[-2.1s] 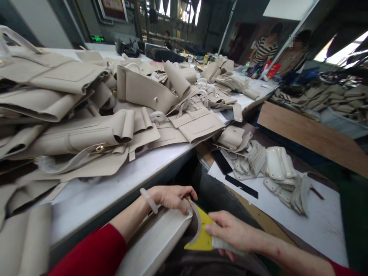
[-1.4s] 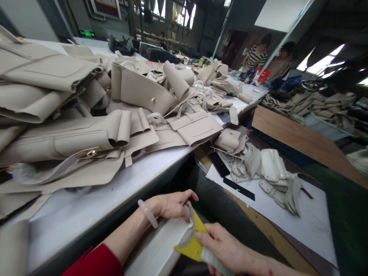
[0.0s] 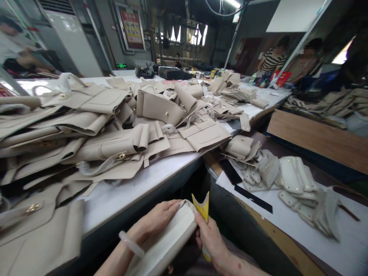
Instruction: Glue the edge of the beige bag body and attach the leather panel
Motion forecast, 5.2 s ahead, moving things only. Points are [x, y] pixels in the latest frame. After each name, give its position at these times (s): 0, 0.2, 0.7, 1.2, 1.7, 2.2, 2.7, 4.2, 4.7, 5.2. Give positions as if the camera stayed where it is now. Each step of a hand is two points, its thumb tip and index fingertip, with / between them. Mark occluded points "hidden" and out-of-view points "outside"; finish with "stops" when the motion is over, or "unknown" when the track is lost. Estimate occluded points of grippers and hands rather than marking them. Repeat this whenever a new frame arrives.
yellow notched scraper: [203, 217] [199, 209] [198, 203] [197, 197] [196, 191] [194, 193] [197, 196] outside outside outside
beige bag body: [166, 242] [172, 235] [173, 230] [172, 235] [173, 231] [176, 226] [179, 226] hidden hidden [147, 260]
left hand: [182, 202]/[188, 203] [181, 201]/[187, 203] [181, 198]/[186, 208] [183, 200]/[182, 215] [182, 199]/[178, 189] [184, 196]/[186, 187] [185, 197]/[189, 189] unknown
right hand: [196, 210]/[193, 223] [192, 199]/[190, 218] unknown

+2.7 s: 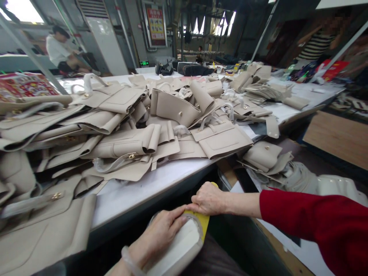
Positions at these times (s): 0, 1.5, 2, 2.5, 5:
yellow notched scraper: [202, 215] outside outside outside outside
beige bag body: [178, 250] hidden hidden outside hidden
right hand: [187, 207]/[199, 204] outside/[82, 273] outside outside outside

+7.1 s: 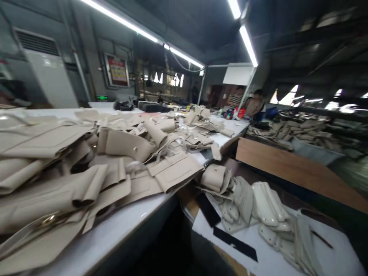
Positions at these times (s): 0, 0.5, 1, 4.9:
yellow notched scraper: hidden hidden [148, 239] [125, 215]

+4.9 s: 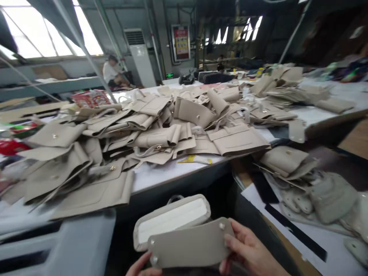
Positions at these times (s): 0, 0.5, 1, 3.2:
beige bag body: [172, 219] [172, 219] [172, 219] [168, 199]
beige leather panel with four studs: [191, 245] [166, 240] [169, 217] [170, 211]
right hand: [226, 233]/[220, 235] [192, 220]/[185, 218] [195, 199]/[200, 208] [195, 193]/[204, 205]

